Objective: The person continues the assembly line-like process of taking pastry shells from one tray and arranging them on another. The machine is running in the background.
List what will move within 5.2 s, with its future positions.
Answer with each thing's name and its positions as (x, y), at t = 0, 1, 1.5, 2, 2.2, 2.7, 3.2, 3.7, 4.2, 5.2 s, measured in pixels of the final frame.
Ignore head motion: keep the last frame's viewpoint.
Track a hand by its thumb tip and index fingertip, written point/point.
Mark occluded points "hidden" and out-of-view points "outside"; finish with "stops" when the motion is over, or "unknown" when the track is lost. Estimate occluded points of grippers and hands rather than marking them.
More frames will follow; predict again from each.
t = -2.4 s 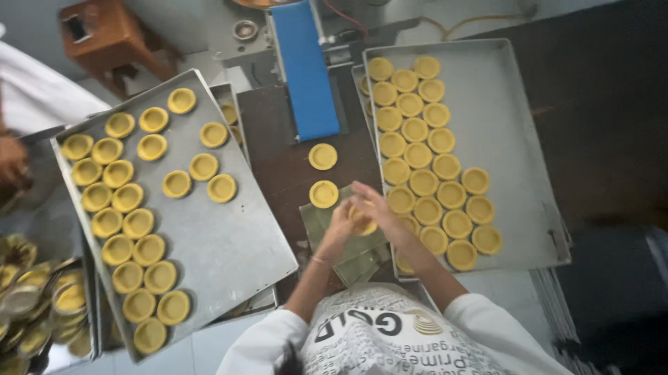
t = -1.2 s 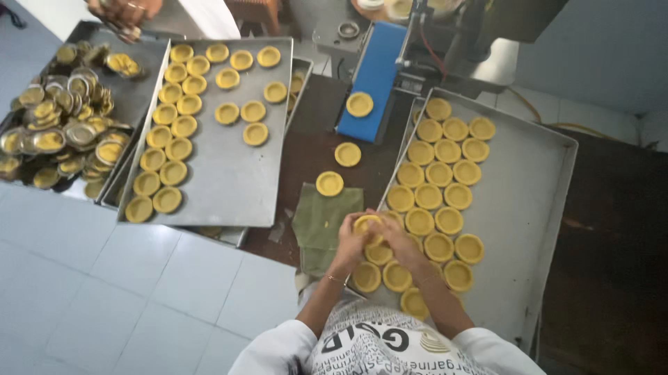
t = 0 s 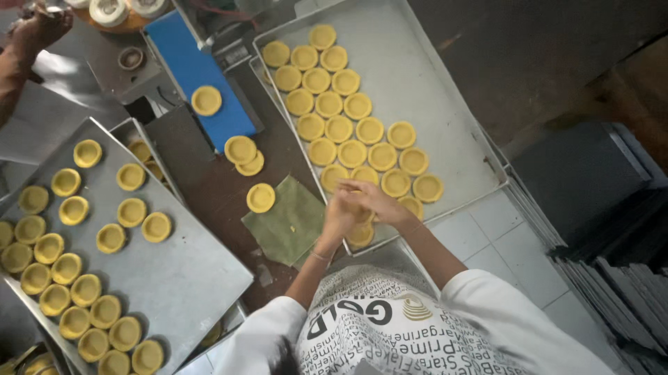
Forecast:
yellow pastry shell: (360, 209) (383, 116) stops
yellow pastry shell: (261, 198) (262, 200) (289, 230) (310, 234) (326, 229) (396, 188) (372, 90) stops
yellow pastry shell: (249, 162) (249, 162) (249, 162) (249, 162) (249, 162) (249, 162) (249, 162) (252, 176) (283, 199) (349, 184)
left hand: (366, 209)/(356, 189) (262, 205)/(252, 205) (307, 230)/(299, 212) (320, 225)/(319, 212) (338, 224)/(333, 208) (407, 188)/(398, 170) (288, 186)/(284, 184) (257, 180)/(243, 190) (292, 201)/(287, 187) (337, 185)/(325, 169)
right hand: (339, 195)/(337, 179) (372, 141)/(380, 125) (275, 210)/(281, 180) (289, 228)/(293, 203) (308, 227)/(310, 197) (374, 163)/(372, 168) (372, 64)/(368, 75) (346, 145)/(346, 130) (265, 202)/(277, 165) (337, 157)/(332, 157)

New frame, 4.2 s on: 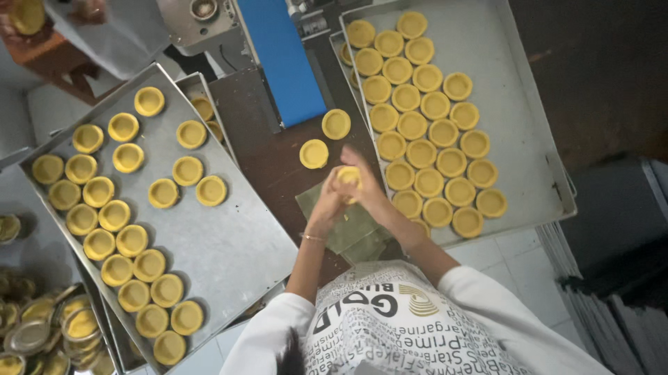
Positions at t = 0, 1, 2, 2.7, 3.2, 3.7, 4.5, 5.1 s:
yellow pastry shell: (350, 181) (413, 178) (442, 60) stops
yellow pastry shell: (313, 154) (313, 154) (314, 166) (340, 239) (355, 233) (418, 202) (439, 33) (435, 31)
yellow pastry shell: (336, 124) (336, 124) (336, 124) (336, 124) (336, 124) (336, 124) (328, 123) (365, 215)
left hand: (353, 184)/(348, 169) (398, 177)/(387, 158) (313, 166)/(297, 167) (343, 233)/(343, 212) (362, 230)/(360, 215) (415, 205)/(410, 187) (321, 152)/(308, 156) (360, 224)/(360, 208)
right hand: (336, 181)/(348, 145) (404, 148)/(396, 147) (399, 146)/(400, 127) (317, 238)/(322, 195) (342, 237)/(346, 200) (403, 187)/(390, 174) (415, 55)/(421, 37) (344, 215)/(352, 176)

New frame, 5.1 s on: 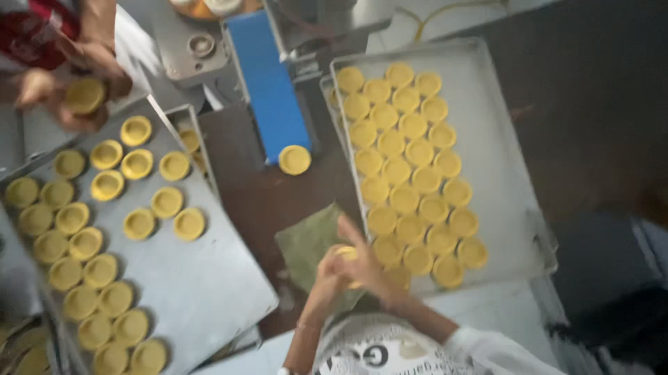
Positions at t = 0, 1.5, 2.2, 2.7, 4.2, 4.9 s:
yellow pastry shell: (350, 265) (498, 235) (502, 258) stops
yellow pastry shell: (294, 159) (300, 180) (309, 237) (329, 310) (492, 217) (490, 225)
left hand: (346, 267)/(347, 250) (288, 182)/(271, 190) (306, 231)/(302, 228) (349, 301)/(346, 271) (388, 257)/(379, 249) (376, 253)/(367, 243)
right hand: (330, 259)/(341, 218) (505, 219)/(502, 220) (449, 262)/(470, 252) (325, 287)/(344, 248) (494, 195)/(487, 195) (493, 208)/(498, 199)

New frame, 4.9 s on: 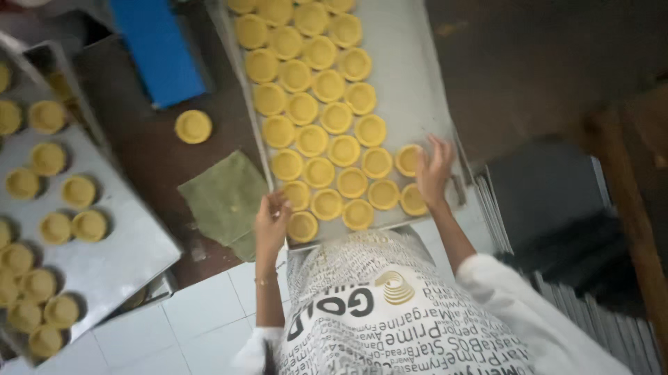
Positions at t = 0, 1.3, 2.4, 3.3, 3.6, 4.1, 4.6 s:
yellow pastry shell: (193, 126) (162, 241) (292, 189) (314, 189) (319, 190) (326, 203) (313, 206)
left hand: (288, 201)/(281, 191) (205, 238)/(203, 208) (285, 177)/(292, 160) (310, 176)/(307, 159) (310, 174)/(313, 157) (347, 198)/(328, 166) (334, 188)/(315, 171)
right hand: (419, 148)/(427, 138) (166, 245)/(146, 194) (327, 163)/(290, 145) (331, 148)/(294, 149) (335, 143)/(298, 146) (318, 157)/(285, 147) (309, 182)/(290, 171)

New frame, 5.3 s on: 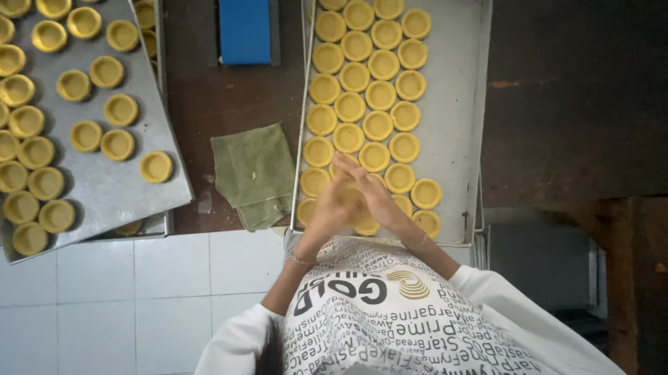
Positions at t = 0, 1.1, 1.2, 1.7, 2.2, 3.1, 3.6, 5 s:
yellow pastry shell: (353, 198) (436, 157) (434, 163) stops
left hand: (366, 194)/(357, 175) (283, 160)/(279, 153) (282, 164)/(280, 157) (291, 174)/(284, 164) (272, 210)/(278, 179) (262, 215)/(272, 188) (268, 202)/(277, 184) (282, 192)/(284, 180)
right hand: (358, 166)/(331, 158) (452, 138)/(442, 138) (447, 141)/(442, 140) (392, 174)/(406, 156) (253, 201)/(269, 181) (241, 200)/(262, 184) (248, 194)/(266, 181) (259, 170)/(281, 163)

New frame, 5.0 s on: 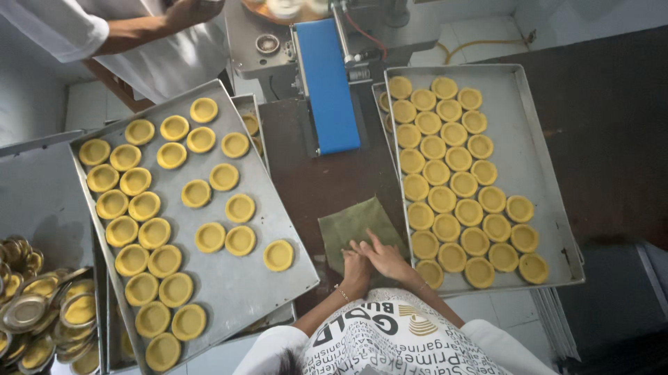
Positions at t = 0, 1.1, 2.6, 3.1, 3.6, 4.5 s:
yellow pastry shell: hidden hidden (334, 116) (345, 155) (327, 206) (410, 286)
left hand: (362, 260)/(360, 248) (358, 262)/(358, 251) (341, 208)/(340, 205) (345, 211)/(347, 205) (306, 207)/(307, 201) (406, 277)/(402, 255)
right hand: (362, 241)/(370, 232) (362, 233)/(369, 231) (349, 140)/(354, 154) (348, 147)/(355, 155) (328, 201)/(333, 191) (375, 265)/(385, 219)

